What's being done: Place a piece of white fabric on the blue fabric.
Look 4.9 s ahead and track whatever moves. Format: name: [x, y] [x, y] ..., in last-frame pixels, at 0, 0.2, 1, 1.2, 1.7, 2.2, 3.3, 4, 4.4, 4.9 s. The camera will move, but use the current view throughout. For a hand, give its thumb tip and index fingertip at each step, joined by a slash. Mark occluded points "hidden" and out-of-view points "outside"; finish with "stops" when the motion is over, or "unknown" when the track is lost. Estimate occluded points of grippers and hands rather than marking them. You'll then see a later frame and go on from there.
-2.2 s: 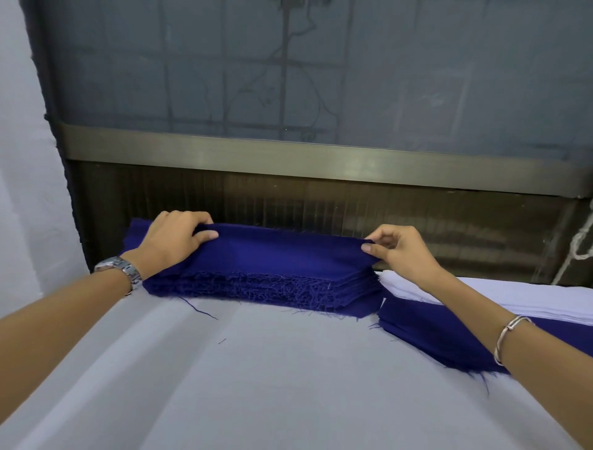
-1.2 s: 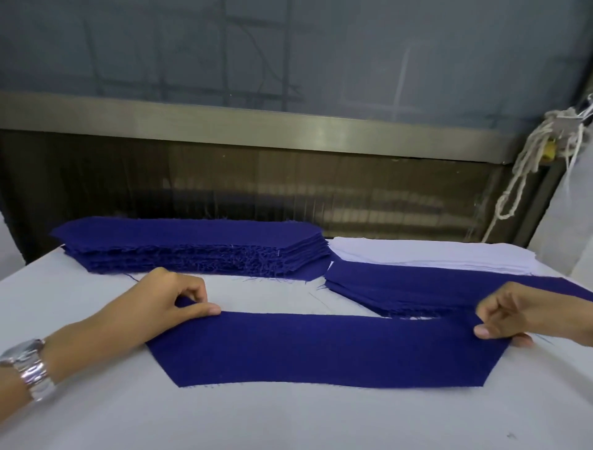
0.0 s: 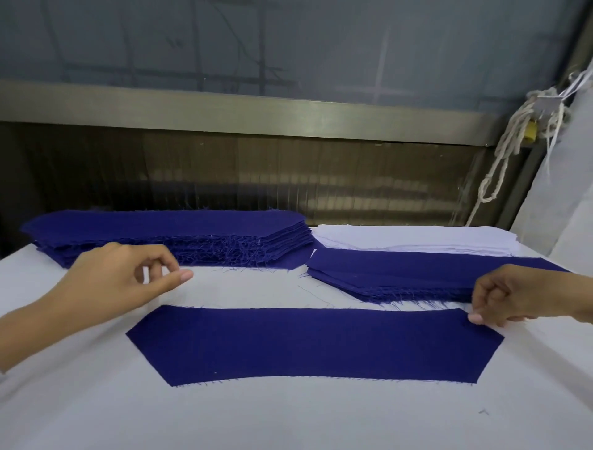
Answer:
blue fabric collar piece: [317, 343] [316, 359] stops
white fabric collar piece: [414, 237] [414, 237] [413, 235] [411, 236] [407, 237] [412, 232] [386, 218] [317, 315] [318, 337] [317, 339]
left hand: [185, 277]/[175, 278] [244, 264]/[239, 262] [338, 226]/[330, 225] [339, 226]/[332, 226] [338, 229]/[330, 215] [338, 231]/[335, 222] [288, 195]/[287, 202] [175, 295]/[142, 318] [172, 316]/[125, 331] [175, 318]/[135, 333]
right hand: [469, 321]/[474, 318] [466, 276]/[489, 290] [505, 233]/[504, 241] [500, 230]/[503, 240] [502, 234]/[501, 226] [509, 232]/[505, 231] [507, 222]/[507, 228] [474, 315]/[493, 322] [479, 329]/[499, 331] [477, 338]/[497, 330]

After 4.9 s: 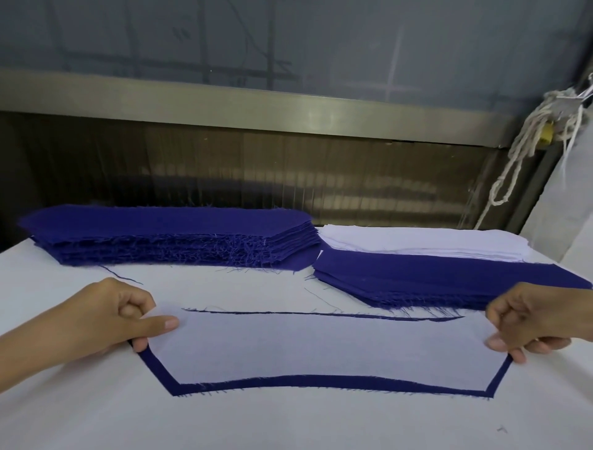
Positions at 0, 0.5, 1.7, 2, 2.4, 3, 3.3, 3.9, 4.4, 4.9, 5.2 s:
white fabric collar piece: [423, 239] [423, 239] [423, 239] [423, 239] [423, 239] [421, 234] [421, 232] [422, 230] [427, 229] [430, 201] [396, 215]
left hand: [177, 321]/[135, 334] [174, 321]/[133, 336] [165, 259]/[152, 274] [270, 247]/[274, 246] [341, 215]/[339, 218] [339, 226]/[334, 229] [338, 230]/[336, 232] [337, 233]/[332, 222] [339, 230]/[337, 227] [319, 179]/[320, 178] [267, 188]/[265, 195]
right hand: [489, 347]/[510, 340] [479, 332]/[497, 344] [481, 285]/[516, 310] [501, 241]/[508, 255] [522, 233]/[519, 241] [512, 235]/[523, 245] [515, 231]/[515, 230] [521, 232]/[521, 228] [530, 243]/[532, 242] [536, 218]/[563, 220] [520, 219]/[516, 222]

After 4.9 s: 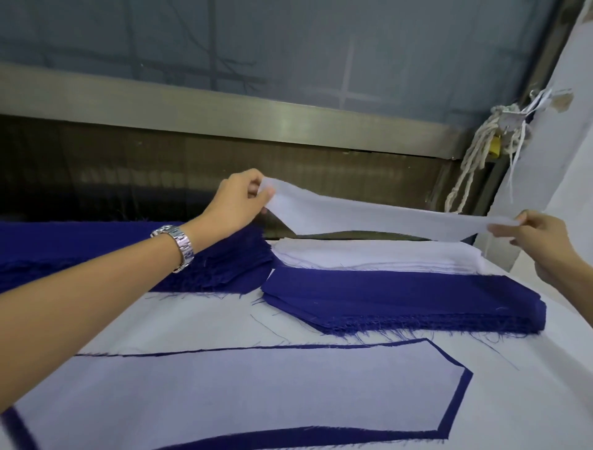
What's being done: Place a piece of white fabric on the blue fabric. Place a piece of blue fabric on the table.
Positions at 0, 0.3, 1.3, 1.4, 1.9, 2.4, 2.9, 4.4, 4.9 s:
white fabric collar piece: [380, 219] [343, 236] [254, 388] [255, 390] [255, 391] [253, 392] [255, 392] [245, 391] [245, 391]
blue fabric collar piece: [88, 238] [88, 238] [88, 238] [88, 238] [88, 238] [88, 238] [88, 238] [88, 238] [136, 240]
left hand: [270, 189]/[272, 189] [206, 201]/[205, 208] [67, 362]/[19, 382] [70, 361]/[20, 383] [51, 379]/[24, 379] [51, 383]/[30, 382] [36, 382]/[21, 380] [153, 231]/[148, 218] [154, 232]/[151, 217]
right hand: [488, 230]/[512, 232] [474, 232]/[470, 236] [437, 365]/[449, 360] [439, 367]/[445, 359] [434, 341]/[449, 354] [440, 360]/[455, 356] [437, 357]/[455, 355] [238, 225]/[253, 230] [242, 223]/[247, 218]

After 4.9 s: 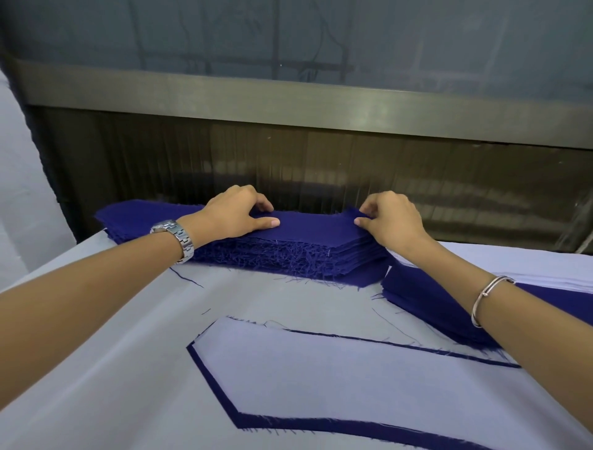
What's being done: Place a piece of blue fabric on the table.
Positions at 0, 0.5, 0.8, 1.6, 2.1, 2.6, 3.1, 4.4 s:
blue fabric collar piece: [248, 225] [262, 216] [266, 215] [456, 355] [425, 405] [465, 449] [440, 422] [453, 424]
left hand: [279, 219]/[273, 205] [252, 215]/[252, 190] [208, 208]/[209, 197] [246, 244]/[245, 249] [239, 311]/[234, 322] [237, 324]/[201, 330] [236, 325]/[196, 325] [234, 350]/[252, 302]
right hand: [356, 216]/[360, 212] [367, 202]/[370, 201] [390, 194]/[396, 193] [592, 323]/outside unknown

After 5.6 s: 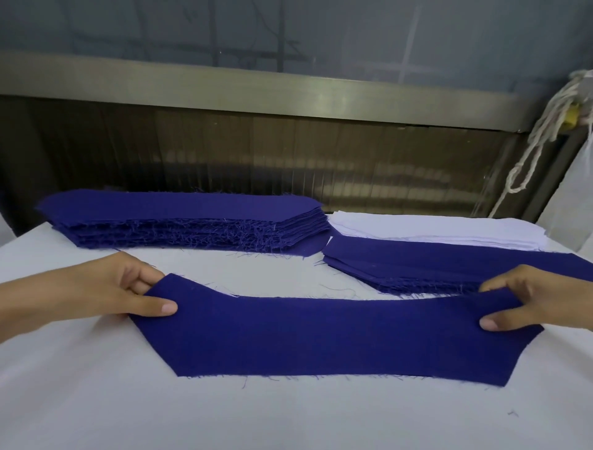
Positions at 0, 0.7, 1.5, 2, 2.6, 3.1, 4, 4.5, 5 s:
blue fabric collar piece: [335, 336] [417, 243] [453, 260] [453, 263] [457, 262] [451, 260] stops
left hand: [169, 316]/[188, 300] [281, 221]/[280, 228] [346, 241]/[335, 251] [341, 243]/[335, 256] [340, 242]/[328, 261] [291, 188]/[280, 205] [210, 199]/[209, 192] [211, 201]/[213, 195] [211, 201]/[214, 196]
right hand: [475, 313]/[456, 304] [543, 239]/[547, 244] [566, 260]/[579, 260] [576, 273]/outside outside [497, 236]/[498, 226] [301, 198]/[314, 208] [302, 197]/[319, 206] [307, 196]/[312, 202]

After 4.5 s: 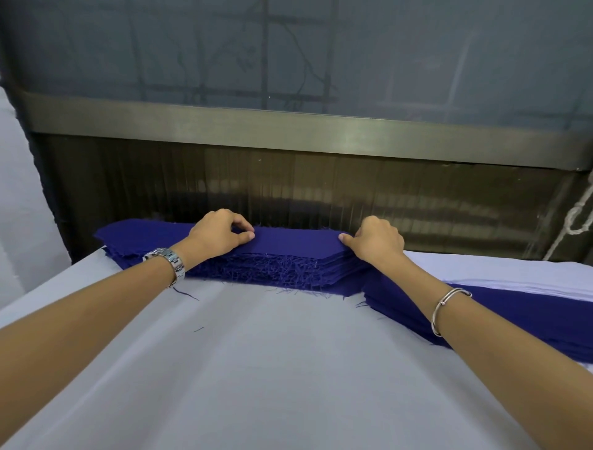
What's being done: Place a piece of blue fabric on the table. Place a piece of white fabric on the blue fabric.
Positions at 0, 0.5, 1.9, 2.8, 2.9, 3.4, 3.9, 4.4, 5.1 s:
blue fabric collar piece: [246, 242] [246, 242] [248, 243] [238, 242] [238, 242] [230, 226] [275, 292] [410, 402] [408, 390]
left hand: [251, 234]/[252, 228] [251, 234]/[253, 228] [248, 234]/[261, 205] [248, 235]/[273, 200] [249, 232]/[271, 204] [174, 208]/[176, 201] [200, 212]/[202, 214] [264, 322]/[262, 323] [273, 337]/[265, 308]
right hand: [341, 233]/[358, 243] [346, 232]/[350, 237] [351, 218]/[350, 224] [352, 218]/[350, 218] [352, 215]/[348, 216] [363, 193]/[360, 191] [476, 224]/[481, 226] outside [591, 385]/outside

